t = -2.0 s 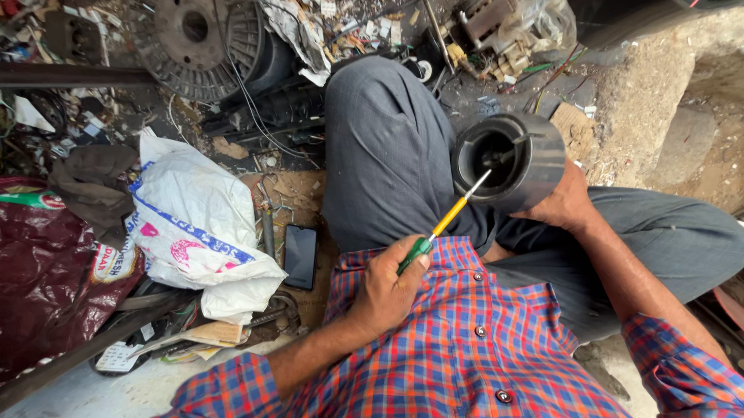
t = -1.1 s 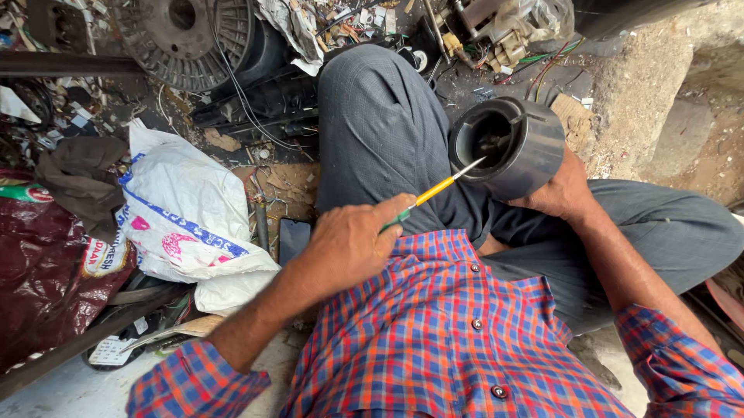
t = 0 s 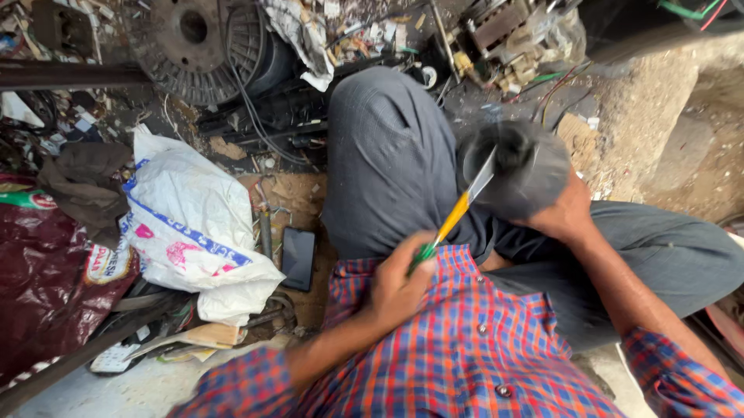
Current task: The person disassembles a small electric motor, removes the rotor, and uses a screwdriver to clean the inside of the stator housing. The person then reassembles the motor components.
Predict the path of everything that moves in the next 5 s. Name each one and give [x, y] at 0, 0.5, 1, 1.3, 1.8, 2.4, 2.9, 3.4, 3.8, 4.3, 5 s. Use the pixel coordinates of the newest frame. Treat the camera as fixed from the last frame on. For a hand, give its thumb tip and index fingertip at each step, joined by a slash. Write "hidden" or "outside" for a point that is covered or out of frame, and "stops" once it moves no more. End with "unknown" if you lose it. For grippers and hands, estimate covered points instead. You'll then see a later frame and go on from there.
yellow and green screwdriver: [452, 217] [489, 204] [323, 220] hidden hidden hidden hidden hidden hidden hidden hidden
round black plastic motor cover: [514, 167] [507, 131] [504, 126] [502, 139] [511, 142] [550, 64] [634, 34] outside outside outside [525, 63]
silver motor housing with rotor: hidden [521, 188] [539, 170] [574, 176] [593, 175] [593, 148] [561, 148] [533, 169] [537, 166] [593, 150] [593, 150]
motor stator with coloured wires: hidden hidden hidden hidden hidden hidden hidden hidden [574, 190] [599, 168] [599, 168]
left hand: [451, 261]/[456, 236] [446, 250]/[447, 217] [322, 246]/[311, 220] [308, 202]/[303, 181] [518, 170]/[489, 93] [490, 88]/[480, 9] [568, 48]/outside outside outside outside outside
right hand: [497, 217]/[520, 166] [494, 210]/[534, 156] [525, 203]/[567, 145] [558, 208]/[601, 145] [556, 211]/[602, 158] [536, 177]/[587, 121] [518, 179]/[562, 125] [518, 194]/[540, 145] [506, 196]/[544, 133] outside [573, 79]/[541, 49]

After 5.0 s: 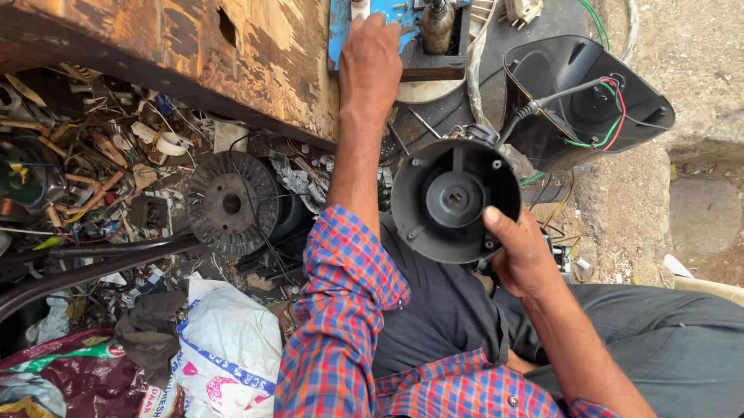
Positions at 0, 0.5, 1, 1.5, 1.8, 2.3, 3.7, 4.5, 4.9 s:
round black plastic motor cover: [456, 201] [406, 156] [387, 144] [392, 137] [393, 134] [415, 127] [413, 134] [408, 130] [411, 128]
left hand: [386, 33]/[391, 37] [384, 24]/[378, 38] [388, 36]/[381, 24] [385, 34]/[377, 26] [377, 35]/[374, 28] [393, 123]/[393, 126] [380, 57]/[382, 62] [364, 40]/[372, 36] [379, 30]/[377, 36]
right hand: [488, 212]/[471, 184] [434, 160]/[409, 168] [420, 143]/[392, 150] [423, 138]/[396, 143] [426, 135]/[398, 141] [430, 136]/[412, 134] [440, 140]/[421, 141] [435, 138]/[420, 136] [438, 135]/[418, 135]

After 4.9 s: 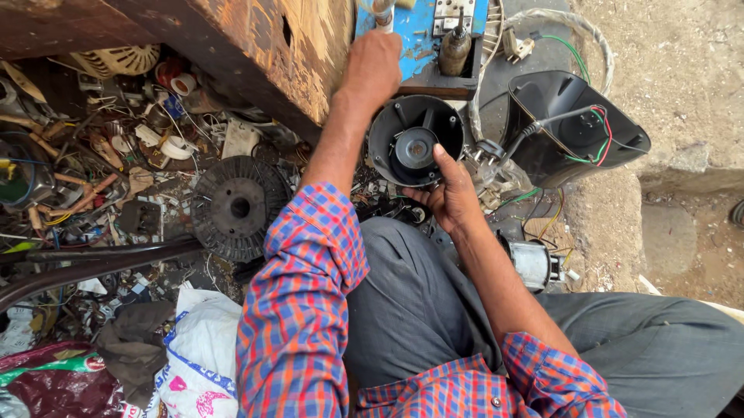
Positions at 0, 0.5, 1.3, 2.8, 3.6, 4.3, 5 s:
round black plastic motor cover: [415, 142] [420, 147] [442, 173] [504, 13] hidden hidden hidden
silver motor housing with rotor: [527, 265] [527, 265] [527, 265] [519, 224] [523, 259] [513, 255] [528, 248]
motor stator with coloured wires: [556, 268] [556, 268] [556, 268] [554, 238] [553, 265] [541, 238] [550, 252]
left hand: [390, 54]/[387, 60] [407, 80]/[406, 80] [416, 155]/[410, 137] [500, 193]/[493, 183] [513, 245]/[508, 200] [520, 255]/[497, 237] [524, 271]/[536, 216]
right hand: [440, 149]/[419, 149] [444, 153]/[423, 153] [475, 186]/[444, 185] outside/[510, 4] [552, 273]/[579, 264] [563, 263]/[567, 275] [534, 275]/[555, 239]

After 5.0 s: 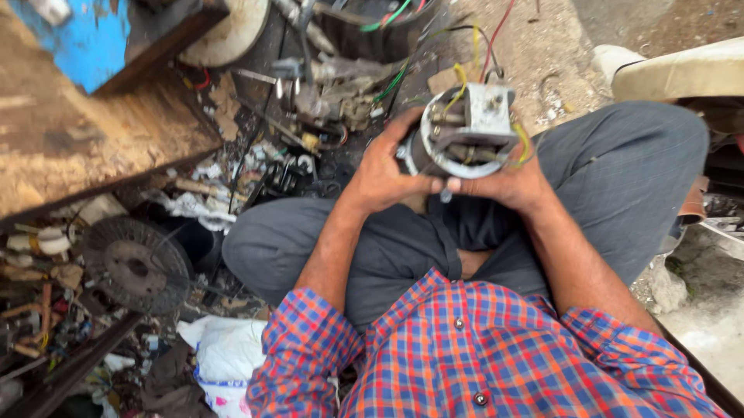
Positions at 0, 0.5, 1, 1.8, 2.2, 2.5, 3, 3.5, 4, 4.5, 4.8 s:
silver motor housing with rotor: [439, 149] [455, 157] [452, 159] [454, 171] [454, 163] [451, 162] [449, 163] [432, 170] [441, 157] stops
motor stator with coloured wires: [472, 128] [467, 145] [461, 145] [463, 156] [464, 150] [461, 146] [460, 150] [445, 156] [481, 131] [487, 120] [494, 116]
left hand: [441, 188]/[426, 108] [447, 172]/[429, 110] [441, 171]/[429, 117] [446, 185]/[425, 122] [441, 173]/[425, 119] [437, 165]/[421, 111] [430, 166]/[418, 115] [417, 164]/[414, 106] [435, 180]/[414, 113] [439, 172]/[407, 119] [435, 171]/[402, 122]
right hand: [453, 187]/[462, 121] [451, 194]/[483, 101] [455, 196]/[486, 109] [448, 193]/[473, 116] [450, 184]/[463, 124] [448, 186]/[471, 117] [445, 186]/[470, 113] [440, 208]/[458, 122] [460, 174]/[490, 94] [470, 143]/[480, 89] [487, 127]/[481, 86]

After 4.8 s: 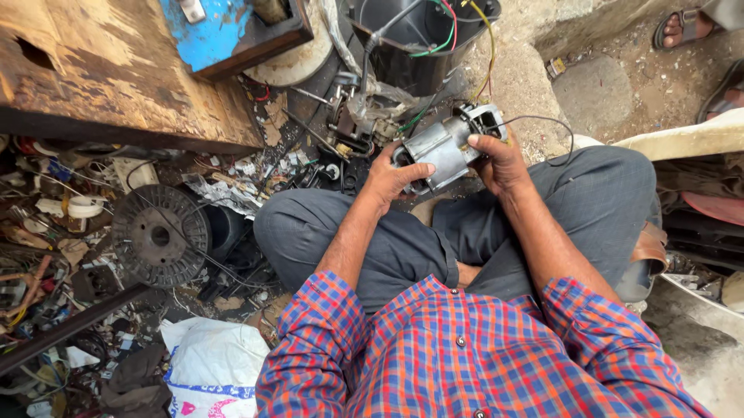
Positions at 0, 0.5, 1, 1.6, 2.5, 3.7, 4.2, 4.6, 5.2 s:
silver motor housing with rotor: [434, 158] [418, 164] [405, 175] [388, 182] [379, 176] [352, 171] [354, 165] [359, 165] [363, 172]
motor stator with coloured wires: [479, 129] [485, 124] [497, 110] [476, 99] [471, 103] [475, 91] [464, 91] [459, 96] [435, 120]
left hand: [431, 171]/[408, 141] [419, 176]/[394, 144] [402, 195]/[382, 149] [364, 212]/[369, 159] [354, 212]/[363, 157] [331, 215]/[336, 162] [336, 205]/[345, 156] [340, 206]/[344, 157] [344, 210]/[348, 161]
right hand: [473, 139]/[470, 115] [486, 127]/[481, 114] [525, 105]/[486, 100] [533, 102]/[470, 115] [518, 107]/[481, 103] [546, 94]/[484, 106] [524, 99]/[467, 116] [463, 143]/[468, 111] [436, 169]/[457, 113]

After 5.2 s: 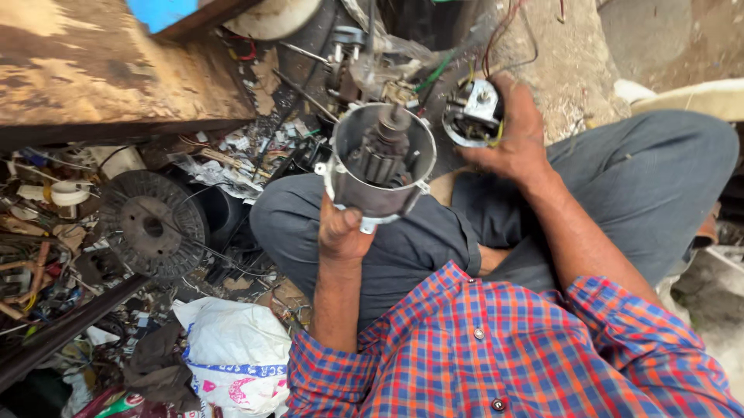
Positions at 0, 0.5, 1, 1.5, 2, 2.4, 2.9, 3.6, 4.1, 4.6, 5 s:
silver motor housing with rotor: [377, 165] [379, 161] [368, 157] [369, 150] [377, 151] [420, 167] [447, 154] [479, 129] [483, 139] [483, 136] [456, 147]
motor stator with coloured wires: [475, 113] [472, 134] [518, 98] [492, 113] [518, 111] stops
left hand: [355, 217]/[357, 146] [361, 222]/[354, 135] [349, 211]/[349, 144] [347, 204]/[351, 140] [355, 204]/[358, 138] [391, 223]/[394, 129] [438, 205]/[418, 119] [459, 189]/[424, 132] [434, 196]/[436, 146] [429, 184]/[429, 138] [395, 144]/[408, 134]
right hand: [461, 147]/[491, 78] [463, 165]/[487, 92] [500, 118]/[552, 63] [486, 139]/[525, 73] [480, 158]/[495, 142] [464, 174]/[463, 110] [479, 169]/[471, 119] [519, 95]/[491, 88] [531, 106]/[493, 92] [521, 108]/[487, 97] [486, 141]/[478, 115]

